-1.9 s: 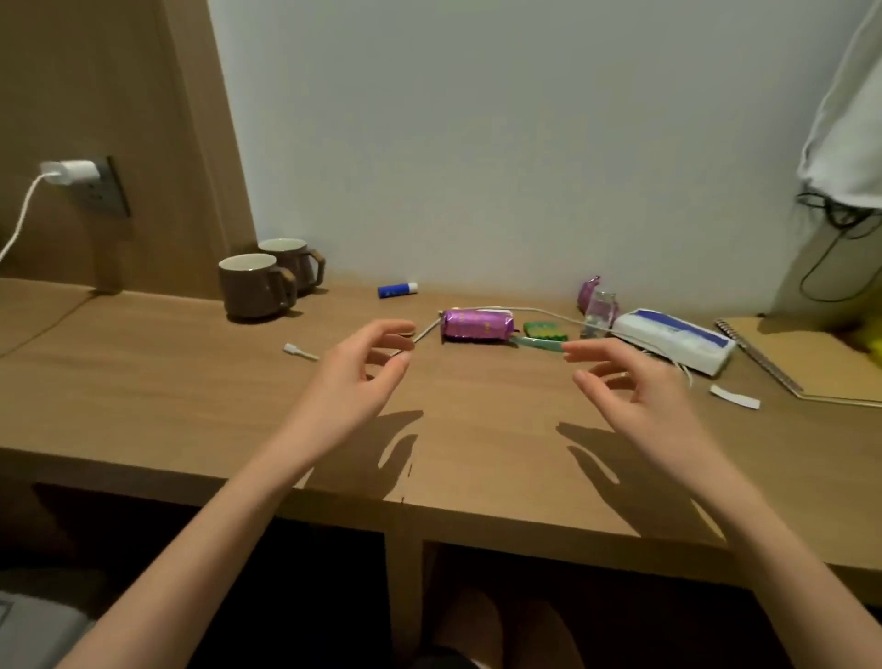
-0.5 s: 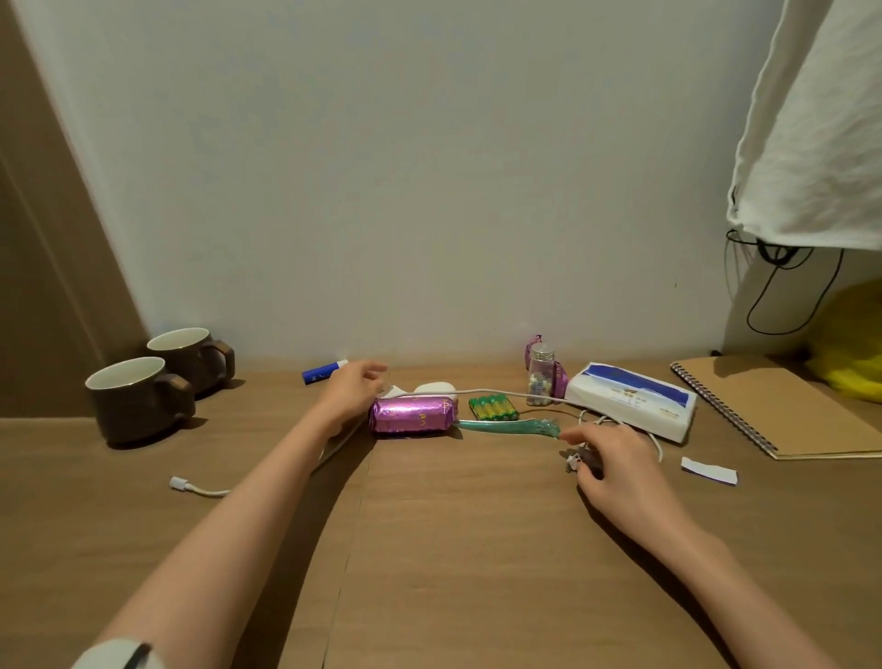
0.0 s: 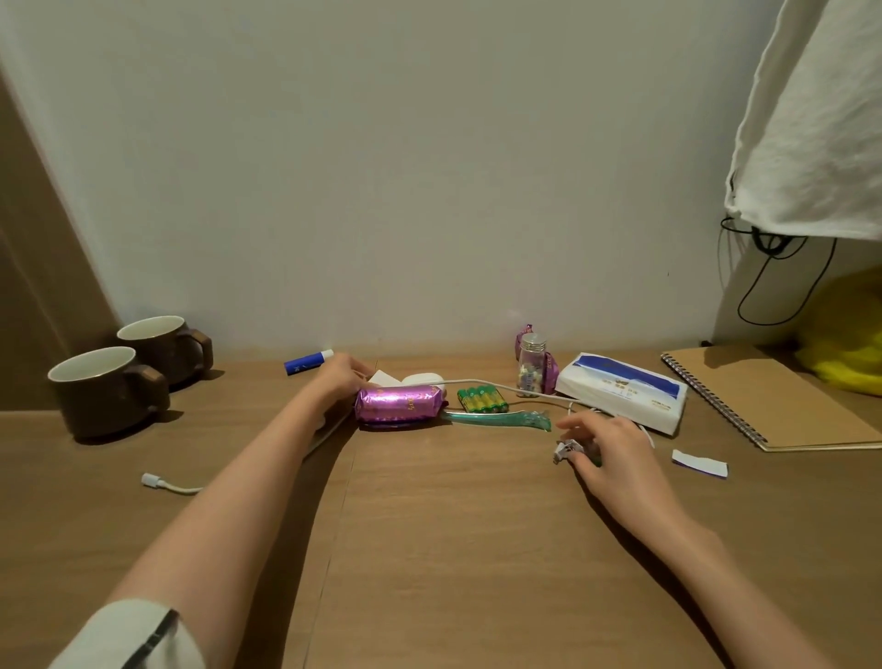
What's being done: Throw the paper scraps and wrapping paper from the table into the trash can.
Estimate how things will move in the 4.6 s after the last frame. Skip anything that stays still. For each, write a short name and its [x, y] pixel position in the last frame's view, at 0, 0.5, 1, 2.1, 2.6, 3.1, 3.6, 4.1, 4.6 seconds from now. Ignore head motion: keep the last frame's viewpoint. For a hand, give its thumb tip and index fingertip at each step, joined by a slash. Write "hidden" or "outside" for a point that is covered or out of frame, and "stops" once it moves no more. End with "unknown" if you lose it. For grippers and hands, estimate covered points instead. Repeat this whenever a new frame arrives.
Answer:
flat white paper scrap: [383, 379] [380, 341] [346, 365] outside hidden hidden hidden hidden hidden
crumpled white paper ball: [568, 448] [573, 432] [538, 412] outside hidden hidden hidden hidden hidden
green paper scrap: hidden hidden hidden hidden hidden [615, 469] [615, 469] [615, 469] [606, 501]
white paper strip: [700, 463] [700, 463] [700, 463] [700, 463] [700, 463] [700, 463] [693, 464] [686, 464] [679, 492]
left hand: [381, 392]/[368, 377] [372, 345]/[363, 334] [335, 360]/[346, 375] outside outside outside [550, 546]/[564, 502] [641, 497]/[630, 454] [620, 498]/[610, 458]
right hand: [566, 448]/[552, 419] [569, 434]/[563, 411] [548, 417]/[545, 390] outside outside outside [669, 533]/[651, 494] [701, 480]/[688, 456] [685, 491]/[683, 471]

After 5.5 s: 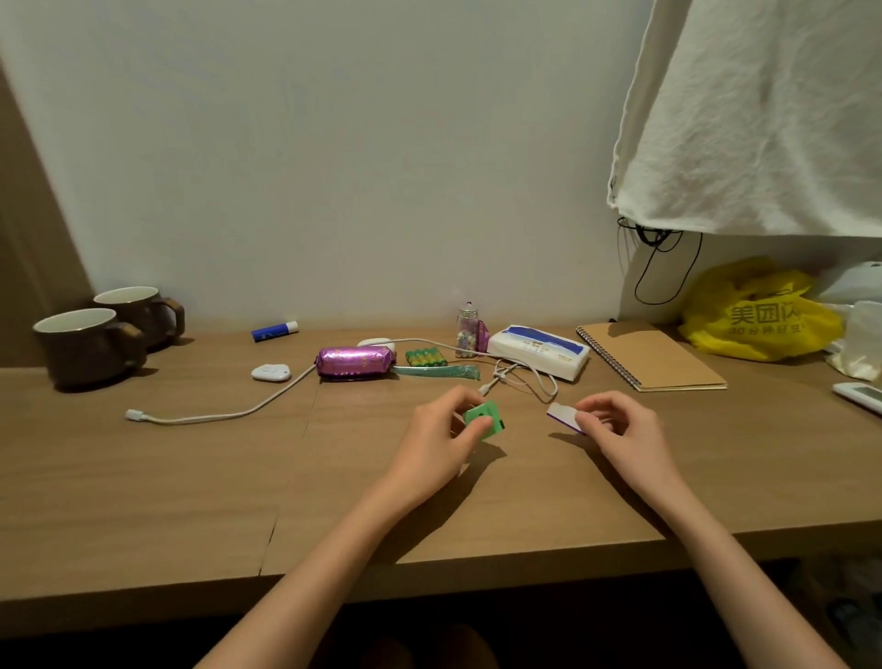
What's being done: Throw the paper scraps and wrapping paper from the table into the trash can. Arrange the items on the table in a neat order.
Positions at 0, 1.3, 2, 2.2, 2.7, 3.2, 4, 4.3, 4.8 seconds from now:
green paper scrap: [484, 419] outside hidden hidden hidden hidden hidden hidden hidden
white paper strip: [568, 417] outside hidden hidden hidden hidden hidden hidden hidden
white and blue tissue pack: [539, 350] [539, 350] [539, 350] [539, 350] [539, 350] [539, 350] [529, 339] [501, 267] [377, 302]
left hand: [490, 418]/[491, 405] outside outside outside [218, 446]/[237, 403] [365, 352]/[365, 325] [396, 368]/[376, 337] [390, 368]/[375, 340] [367, 370]/[361, 342]
right hand: [575, 415]/[573, 408] outside outside outside [338, 453]/[310, 424] [523, 337]/[515, 324] [530, 336]/[532, 331] [501, 273]/[500, 265] [383, 302]/[381, 293]

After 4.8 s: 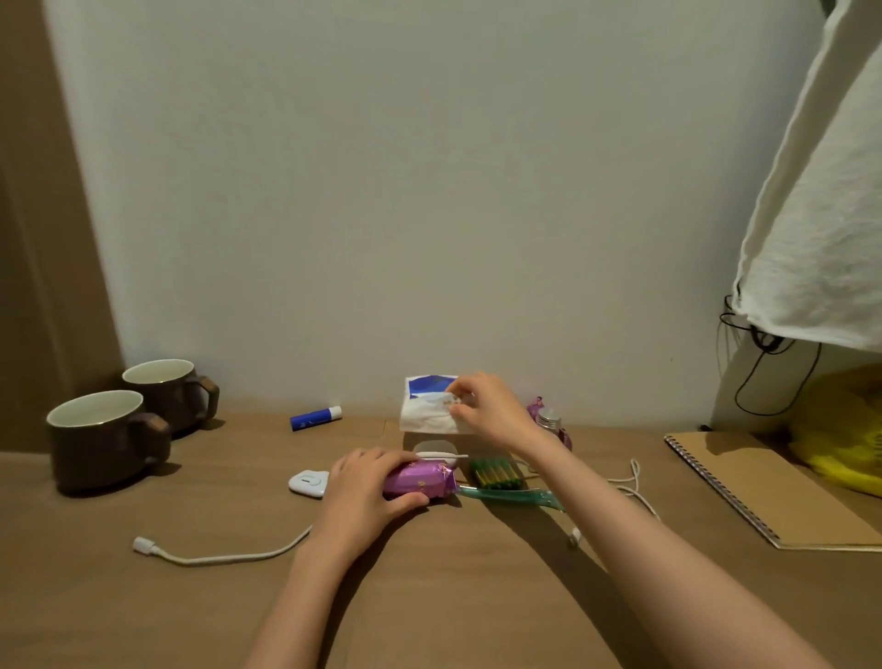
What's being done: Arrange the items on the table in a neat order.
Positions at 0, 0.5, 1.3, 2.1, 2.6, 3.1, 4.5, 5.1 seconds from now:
full purple snack packet: [411, 480] [417, 486] [388, 478] [373, 447] [370, 445] [367, 418] [395, 423] [395, 423]
white and blue tissue pack: [444, 404] [455, 423] stops
small clear glass bottle: [550, 425] [550, 425] [550, 425] [528, 433] [515, 405] stops
white oval earbud case: [436, 451] [436, 451] [446, 473] [452, 482] stops
left hand: [430, 495]/[422, 453] [448, 499]/[427, 458] [415, 490]/[396, 461] [390, 440]/[368, 443] [386, 436]/[366, 445] [381, 413]/[369, 431] [405, 439]/[387, 398] [406, 437]/[389, 396]
right hand: [450, 403]/[446, 390] [465, 414]/[457, 406] [440, 457]/[426, 456] [522, 420]/[521, 397] [512, 393]/[507, 372] [492, 415]/[483, 401] [471, 437]/[459, 431] [538, 429]/[549, 406]

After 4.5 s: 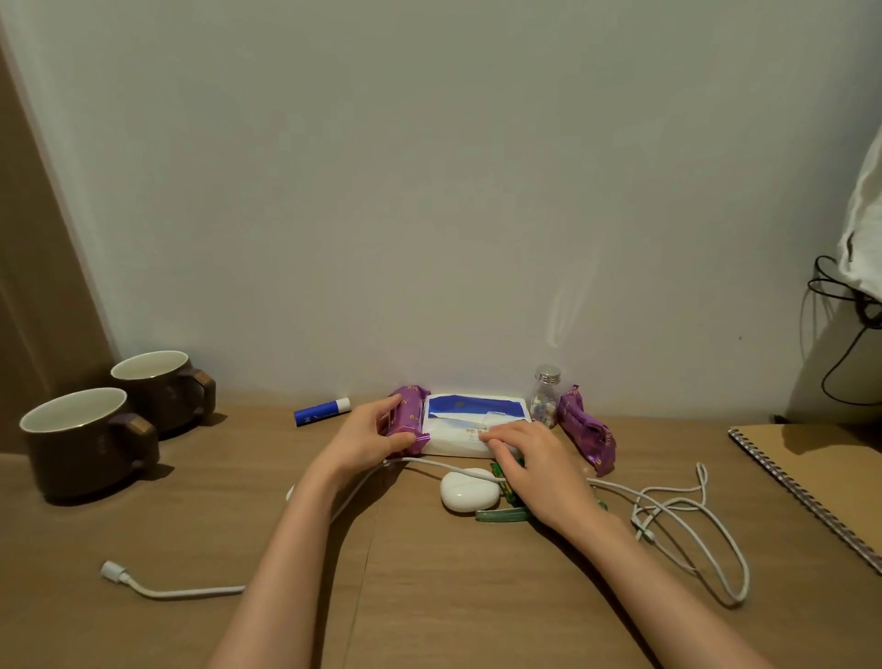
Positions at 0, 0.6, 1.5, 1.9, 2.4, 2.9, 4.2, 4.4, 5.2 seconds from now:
empty purple wrapper: [586, 430] [582, 415] outside hidden hidden outside hidden hidden hidden
white data cable: [493, 479] [493, 479] [493, 479] [493, 479] [493, 479] [493, 479] [493, 479] [493, 479] [555, 497]
left hand: [417, 437]/[397, 389] [418, 435]/[400, 386] [433, 598]/[450, 425] outside unknown
right hand: [492, 436]/[478, 427] [573, 423]/[587, 396] [478, 583]/[476, 531] outside outside outside [552, 651]/[521, 598] [642, 539]/[624, 502] [616, 496]/[608, 479]

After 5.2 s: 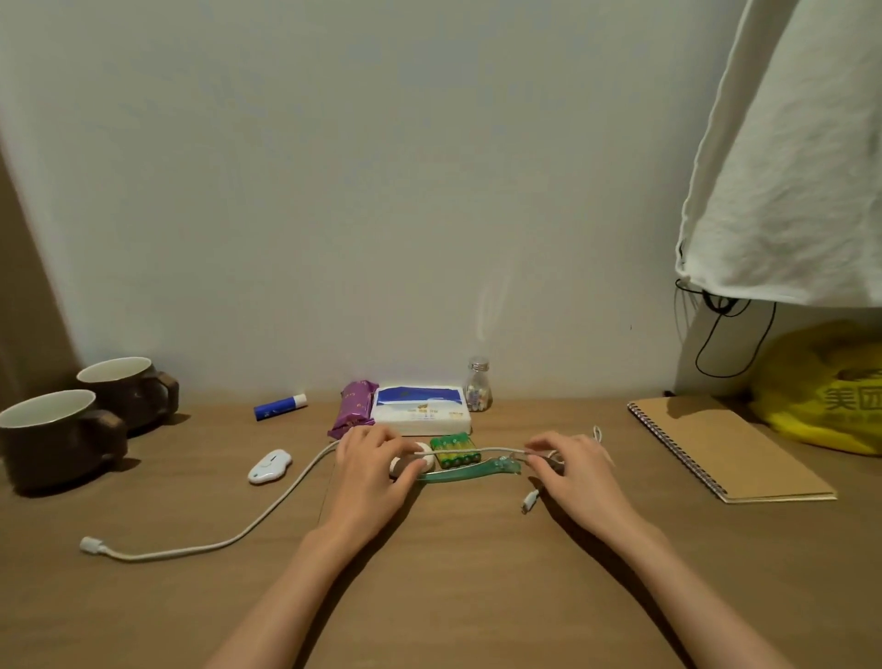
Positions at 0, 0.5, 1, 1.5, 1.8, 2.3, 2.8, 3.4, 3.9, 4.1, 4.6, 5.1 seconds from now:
long teal sachet: [471, 470] [460, 474] [460, 467] [494, 422] [481, 427] [474, 426] [475, 432] stops
green and yellow battery pack: [455, 450] [455, 450] [455, 450] [455, 450] [455, 450] [455, 450] [455, 450] [449, 446] [477, 414] [513, 416] [501, 421] [488, 418]
white data cable: [469, 450] [448, 461] [444, 473] [456, 469] stops
left hand: [428, 456]/[424, 447] [427, 455]/[415, 461] [410, 456]/[402, 461] [414, 460]/[418, 446] [420, 463]/[426, 438] [421, 465]/[429, 437] [417, 467]/[422, 432] [407, 463]/[404, 426] [406, 461]/[405, 425] [413, 460]/[413, 425] stops
right hand: [526, 454]/[521, 443] [468, 473]/[462, 449] [494, 469]/[488, 467] [513, 427]/[514, 428] [488, 430]/[492, 429] [476, 414]/[478, 419] [482, 437]/[480, 424] [430, 459]/[435, 425] [460, 422]/[467, 394] [494, 418]/[505, 400] [494, 433]/[489, 405] [487, 427]/[483, 406]

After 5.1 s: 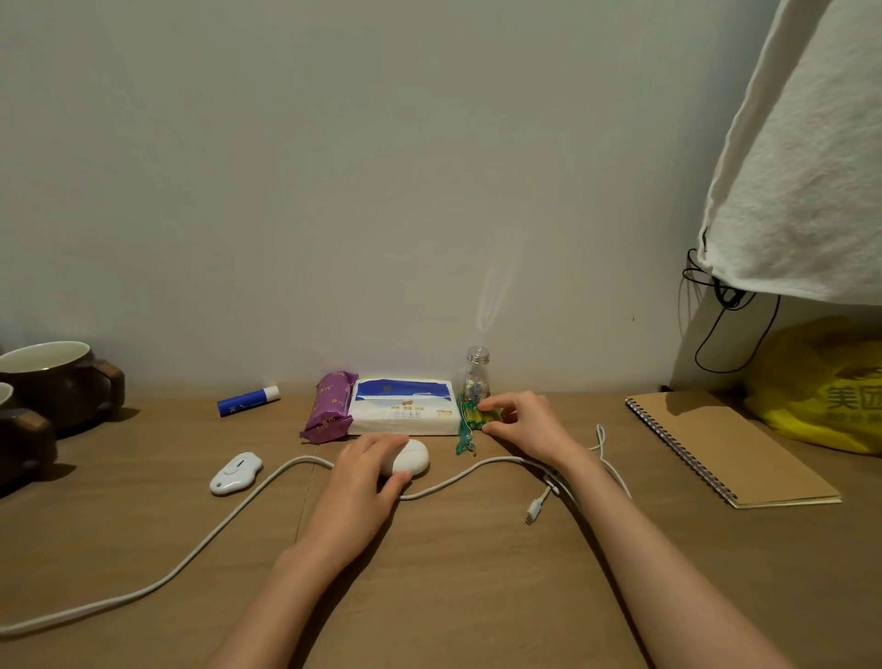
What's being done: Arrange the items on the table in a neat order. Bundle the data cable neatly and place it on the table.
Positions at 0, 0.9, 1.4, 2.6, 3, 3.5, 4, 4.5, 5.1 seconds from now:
white oval earbud case: [407, 458] [408, 465] [530, 411] [481, 402] stops
white data cable: [460, 475] [460, 475] [460, 475] [460, 475] [460, 475] [473, 473] [478, 480] [500, 459] [533, 455]
left hand: [410, 464]/[410, 425] [389, 476]/[383, 414] [416, 451]/[410, 409] [423, 449]/[408, 412] [426, 460]/[418, 432] [397, 473]/[406, 467] [368, 503]/[392, 488] [408, 477]/[428, 504] [501, 399]/[509, 370]
right hand: [483, 425]/[477, 401] [398, 479]/[397, 445] [511, 423]/[527, 400] [479, 424]/[478, 385] [527, 425]/[523, 416] [553, 487]/[571, 512] [612, 487]/[635, 521] [639, 402]/[619, 411] [565, 352]/[542, 347]

